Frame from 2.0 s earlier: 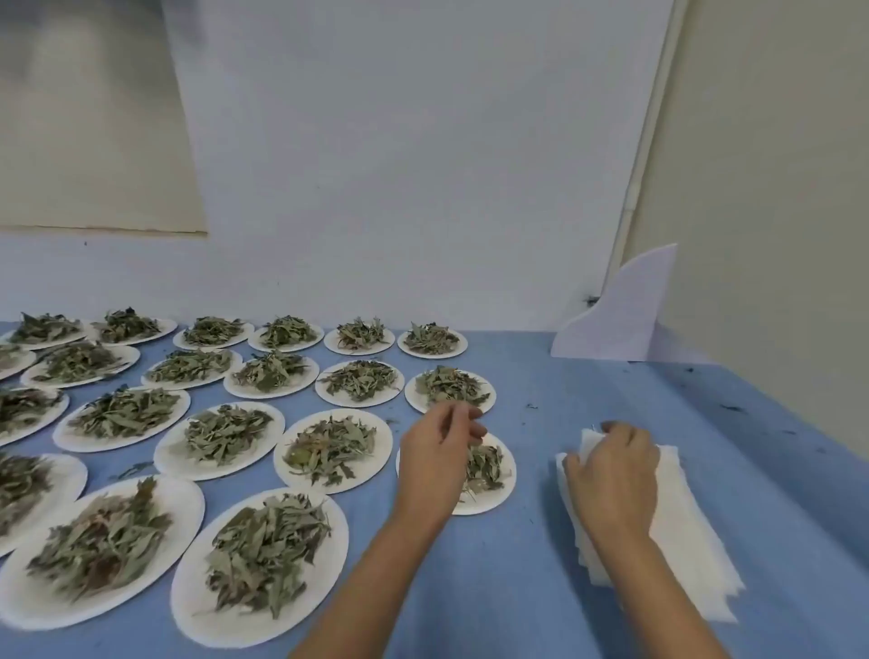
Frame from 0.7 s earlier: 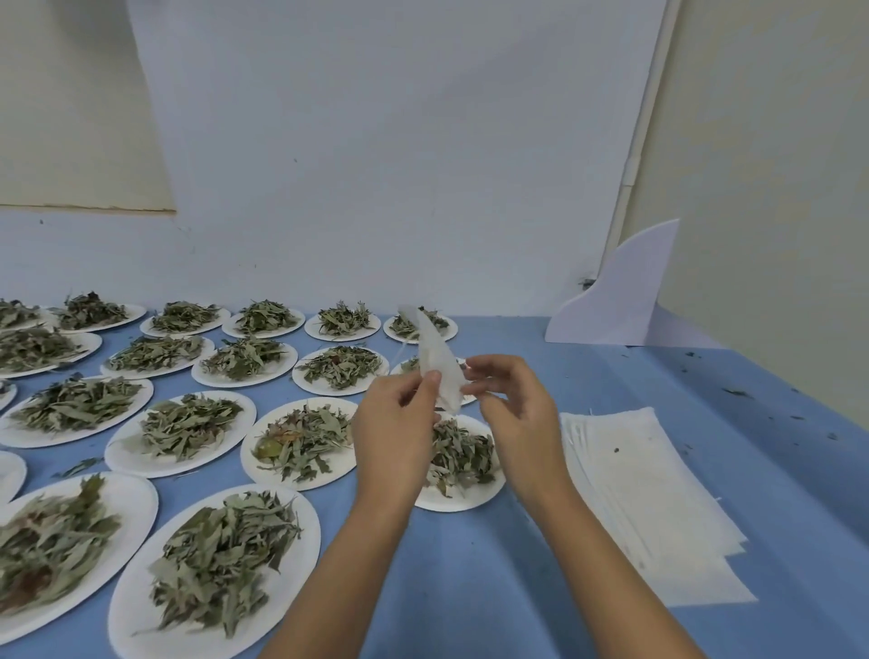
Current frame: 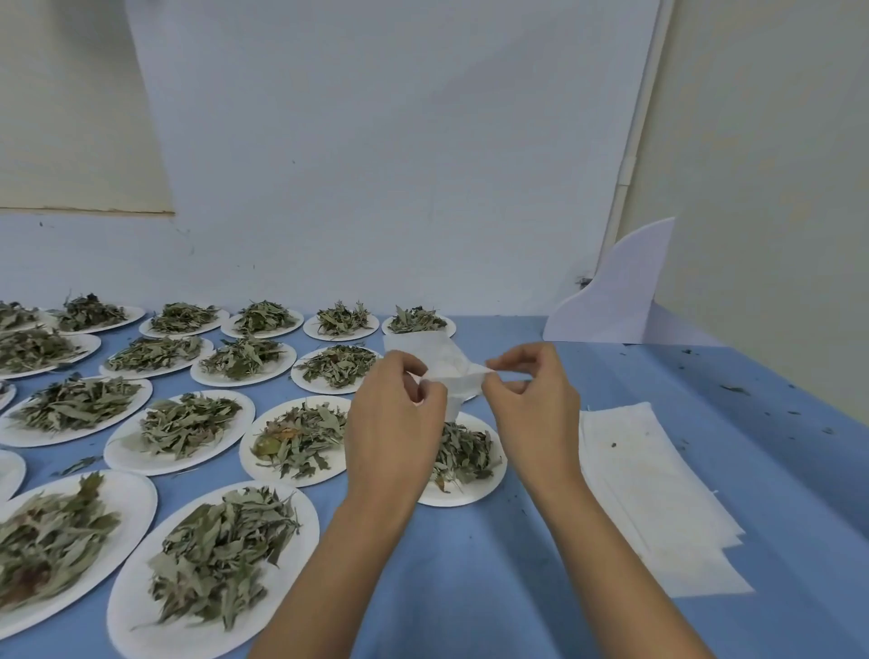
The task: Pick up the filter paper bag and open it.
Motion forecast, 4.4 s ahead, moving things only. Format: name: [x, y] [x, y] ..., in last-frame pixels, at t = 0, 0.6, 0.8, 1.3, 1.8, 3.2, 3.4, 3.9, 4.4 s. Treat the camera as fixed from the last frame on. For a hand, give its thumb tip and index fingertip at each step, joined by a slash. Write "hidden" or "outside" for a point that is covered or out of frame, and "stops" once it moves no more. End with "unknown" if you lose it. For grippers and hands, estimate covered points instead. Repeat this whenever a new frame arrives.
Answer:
white filter paper bag: [440, 364] [451, 377] [449, 379] [451, 388] [430, 392] [414, 350] [418, 354] [434, 367] [419, 374]
left hand: [426, 379]/[425, 366] [431, 370]/[464, 318] [430, 361]/[453, 326] [448, 367]/[456, 358] [389, 348]/[397, 323] [404, 354]/[405, 346] [398, 363]/[405, 352] [417, 344]/[426, 361] [395, 334]/[402, 347]
right hand: [491, 374]/[497, 358] [482, 394]/[445, 379] [488, 399]/[449, 378] [454, 370]/[443, 365] [458, 369]/[453, 360] [449, 391]/[421, 348] [447, 354]/[426, 354] [454, 352]/[472, 345] [449, 363]/[446, 365]

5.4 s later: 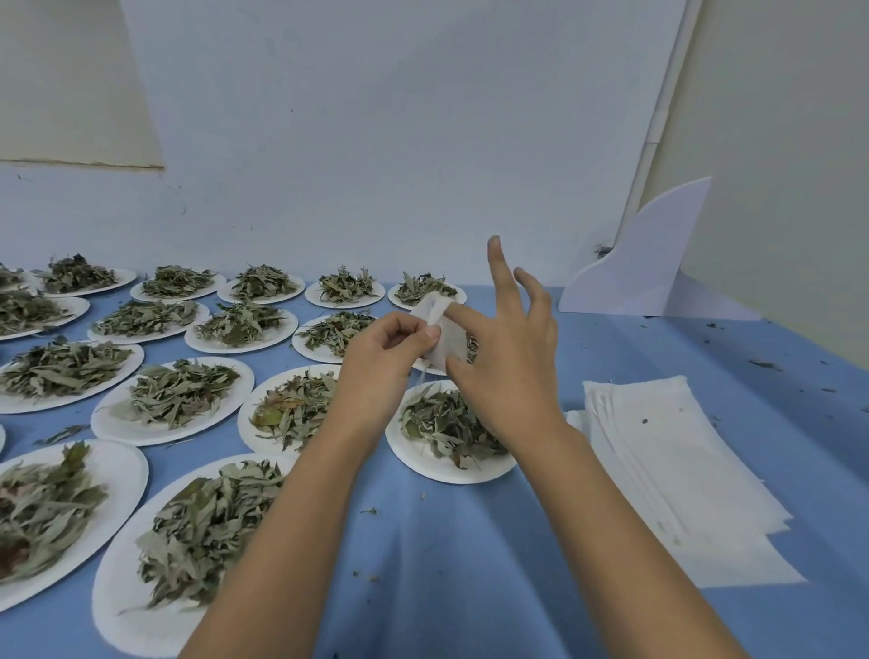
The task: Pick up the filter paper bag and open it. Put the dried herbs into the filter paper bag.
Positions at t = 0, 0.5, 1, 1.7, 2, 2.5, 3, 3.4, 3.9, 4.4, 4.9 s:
white filter paper bag: [440, 330] [425, 328] [420, 323] [419, 323] [418, 312] [399, 317] [405, 323] [415, 330] [401, 340] [390, 340] [405, 338]
large clump of dried herbs: [452, 428] [452, 428] [445, 421] [461, 406] [467, 388] [494, 353] [488, 361] [481, 361] [462, 354] [453, 355] [450, 362]
left hand: [434, 326]/[437, 340] [409, 318]/[412, 324] [402, 315]/[408, 324] [404, 319]/[409, 327] [403, 310]/[406, 319] [404, 326]/[413, 328] [421, 337]/[430, 338] [437, 342]/[447, 346] [476, 359]/[450, 354] [459, 358]/[426, 357] [458, 362]/[435, 354]
right hand: [447, 347]/[437, 324] [471, 338]/[466, 320] [434, 425]/[443, 404] [478, 388]/[459, 375] [478, 378]/[473, 365] [506, 359]/[497, 347] [501, 367]/[491, 351] [492, 370]/[486, 356] [472, 369]/[464, 355] [478, 389]/[458, 338] [487, 356]/[480, 335]

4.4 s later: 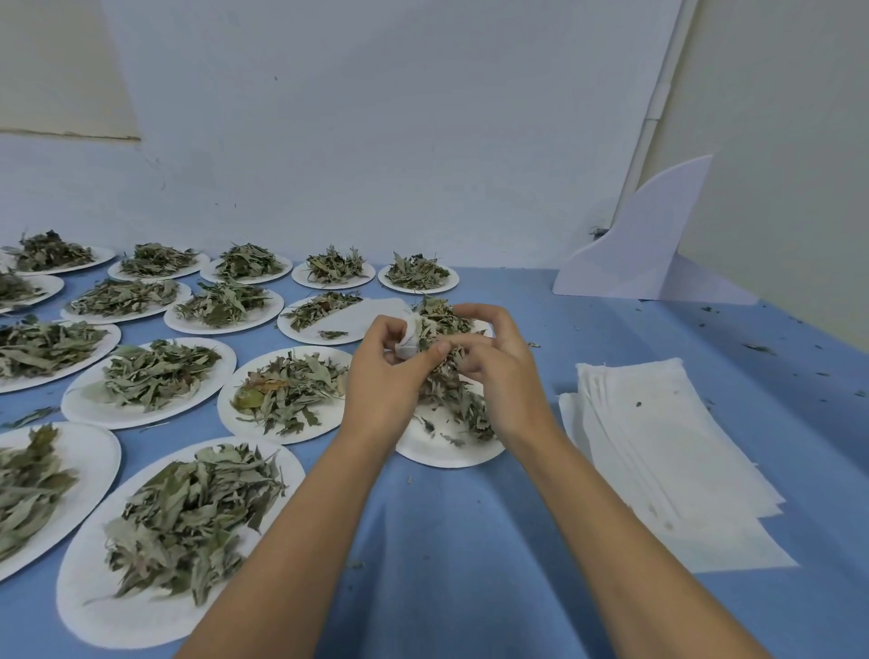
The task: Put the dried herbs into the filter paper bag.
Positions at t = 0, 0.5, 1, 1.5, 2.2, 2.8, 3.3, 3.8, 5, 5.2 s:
white filter paper bag: [376, 319] [392, 317] [427, 331] [453, 307] [447, 311] [452, 319] [443, 328] [438, 344] [409, 336] [412, 304]
large clump of dried herbs: [441, 334] [439, 342] [441, 348] [425, 342] [438, 355] [456, 346] [440, 339] [431, 344] [417, 347] [420, 344]
left hand: [448, 338]/[414, 337] [447, 342]/[423, 334] [454, 353]/[429, 347] [419, 333]/[403, 329] [426, 342]/[421, 343] [471, 371]/[440, 335] [446, 340]/[420, 334] [411, 335]/[409, 335] [392, 334]/[386, 342] [417, 323]/[403, 328]
right hand: [467, 370]/[447, 317] [477, 337]/[471, 314] [458, 329]/[455, 325] [439, 348]/[435, 351] [449, 355]/[456, 348] [458, 347]/[468, 351] [460, 337]/[457, 338] [450, 344]/[448, 351] [432, 334]/[430, 338] [429, 326]/[431, 315]

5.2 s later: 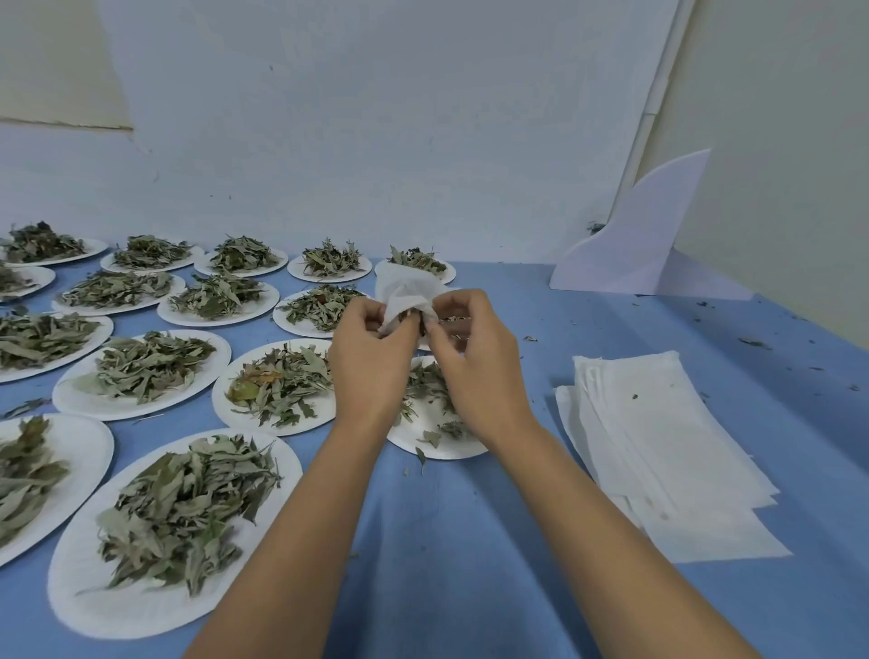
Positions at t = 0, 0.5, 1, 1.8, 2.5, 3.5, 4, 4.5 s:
white filter paper bag: [409, 295] [416, 318] [389, 294] [396, 299] [396, 300] [395, 305] [396, 304] [403, 311]
large clump of dried herbs: [417, 333] [425, 326] [395, 297] [401, 303] [401, 303] [400, 308] [401, 308] [408, 314]
small bunch of dried herbs: [432, 393] [432, 393] [432, 393] [414, 386] [432, 411] [435, 401] stops
left hand: [414, 314]/[400, 319] [414, 319]/[403, 334] [384, 292]/[377, 308] [389, 296]/[383, 314] [388, 297]/[382, 316] [387, 301]/[383, 319] [386, 301]/[380, 318] [393, 306]/[384, 325]
right hand: [427, 317]/[428, 306] [444, 306]/[439, 304] [431, 412]/[450, 338] [391, 395]/[416, 335] [392, 391]/[417, 391] [431, 366]/[444, 344] [407, 397]/[396, 364] [448, 421]/[417, 373]

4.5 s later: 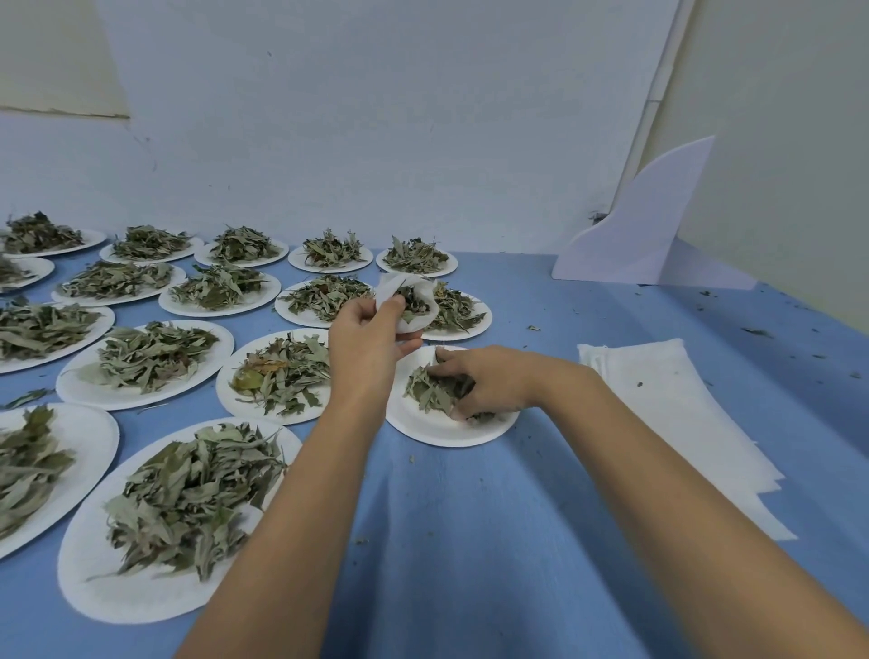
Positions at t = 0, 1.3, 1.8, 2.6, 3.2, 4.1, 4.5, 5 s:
white filter paper bag: [407, 299] [401, 303] [402, 301] [390, 282] [424, 294] [398, 306] [404, 303] [412, 307]
small bunch of dried herbs: [443, 389] [431, 380] [423, 381] [460, 369] [480, 345] [462, 334] [462, 331] [453, 332]
left hand: [397, 294]/[389, 313] [388, 298]/[386, 315] [392, 297]/[386, 315] [407, 301]/[408, 315] [443, 326]/[438, 345] [463, 340]/[433, 351] [463, 332]/[431, 347] [461, 328]/[435, 345]
right hand: [452, 410]/[421, 362] [413, 385]/[441, 366] [454, 385]/[445, 395] [461, 361]/[460, 349] [467, 341]/[468, 330] [462, 329]/[447, 347] [483, 319]/[453, 324] [468, 319]/[463, 308]

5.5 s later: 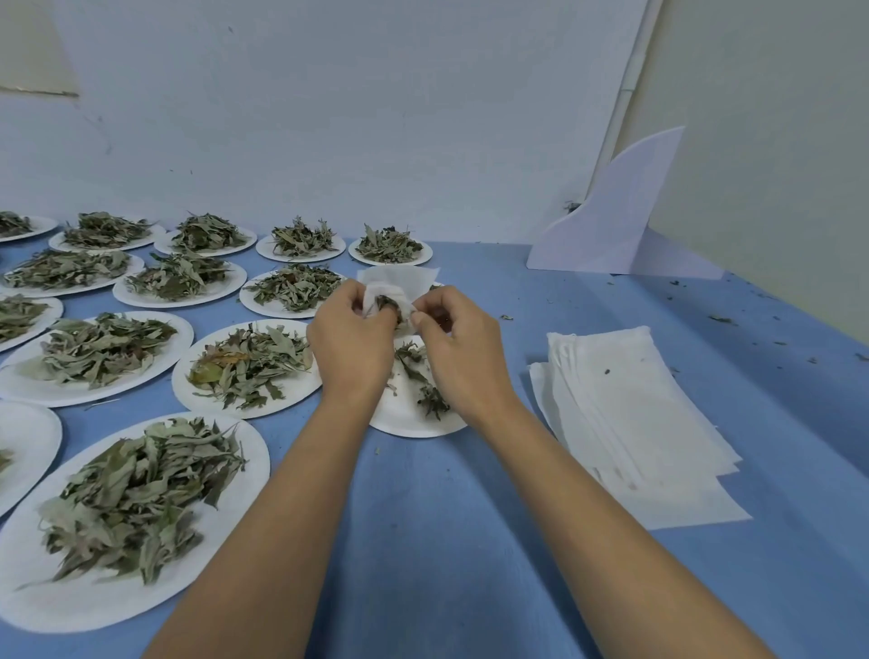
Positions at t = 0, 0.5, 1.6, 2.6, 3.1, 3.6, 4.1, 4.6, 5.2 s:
white filter paper bag: [398, 291] [398, 286] [384, 297] [366, 277] [364, 279] [363, 281] [366, 283] stops
large clump of dried herbs: hidden hidden [381, 294] [366, 274] [364, 276] [363, 280] [366, 282] stops
small bunch of dried herbs: [388, 308] [405, 301] hidden hidden hidden hidden hidden hidden hidden
dried herb scraps: [426, 389] [426, 389] [426, 389] [387, 382] [397, 386] [402, 382] [390, 387] [407, 384] [405, 381]
left hand: [381, 303]/[379, 315] [402, 297]/[381, 310] [384, 294]/[370, 311] [360, 277]/[356, 290] [358, 277]/[353, 294] [356, 278]/[355, 291] [356, 282]/[354, 292] [362, 284]/[356, 302] [361, 287]/[354, 303]
right hand: [412, 312]/[406, 313] [429, 298]/[422, 297] [423, 325]/[434, 321] [366, 404]/[366, 350] [390, 370]/[378, 357] [399, 393]/[382, 353] [377, 383]/[381, 374] [391, 389]/[398, 380] [386, 380]/[409, 368]

